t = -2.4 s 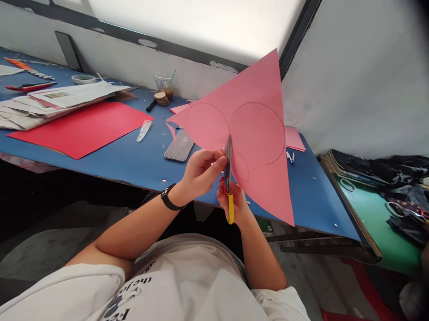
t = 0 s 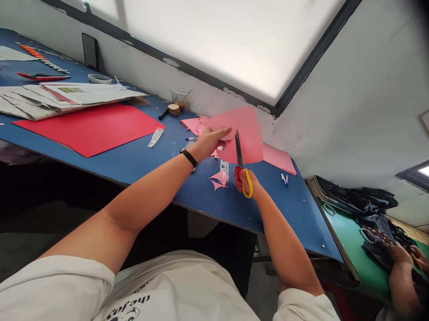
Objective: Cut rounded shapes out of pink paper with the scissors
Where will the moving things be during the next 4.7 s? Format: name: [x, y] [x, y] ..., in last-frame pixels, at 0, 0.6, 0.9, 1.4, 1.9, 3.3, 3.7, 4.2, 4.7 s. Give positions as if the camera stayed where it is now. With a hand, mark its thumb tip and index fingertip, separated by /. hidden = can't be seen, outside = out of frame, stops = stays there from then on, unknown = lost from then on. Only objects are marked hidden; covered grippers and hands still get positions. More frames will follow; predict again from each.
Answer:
left hand: [234, 128]/[227, 136] [235, 134]/[231, 140] [236, 136]/[231, 139] [236, 136]/[231, 140] [235, 138]/[224, 146] [235, 132]/[220, 142] [238, 137]/[229, 143] stops

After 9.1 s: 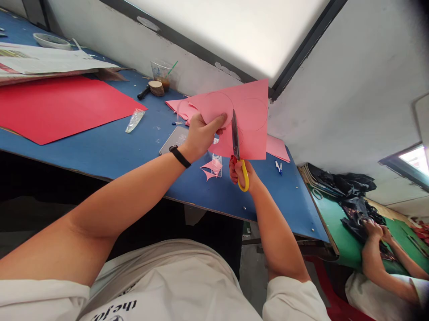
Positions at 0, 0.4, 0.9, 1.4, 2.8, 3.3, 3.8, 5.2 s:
pink paper sheet with drawn circles: [238, 117] [239, 118] [239, 119] [240, 119] [230, 125] [235, 120] [240, 119] [235, 119]
left hand: [232, 112]/[219, 122] [232, 114]/[218, 126] [234, 116]/[219, 130] [233, 116]/[217, 129] [230, 117]/[214, 129] [229, 117]/[215, 127] [237, 118]/[220, 126] [232, 120]/[219, 134]
right hand: [236, 159]/[233, 167] [236, 158]/[231, 168] [239, 160]/[231, 171] [236, 158]/[230, 168] [223, 162]/[229, 168] [235, 159]/[231, 167] [234, 157]/[232, 168] [226, 159]/[229, 166]

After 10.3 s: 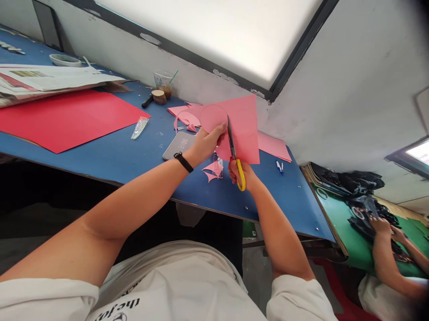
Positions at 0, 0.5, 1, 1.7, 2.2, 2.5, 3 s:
left hand: [226, 120]/[221, 137] [227, 125]/[219, 136] [228, 125]/[217, 138] [231, 124]/[218, 139] [229, 127]/[218, 138] stops
right hand: [226, 158]/[230, 167] [230, 158]/[232, 169] [230, 159]/[232, 169] [226, 161]/[231, 169] [222, 163]/[231, 170] stops

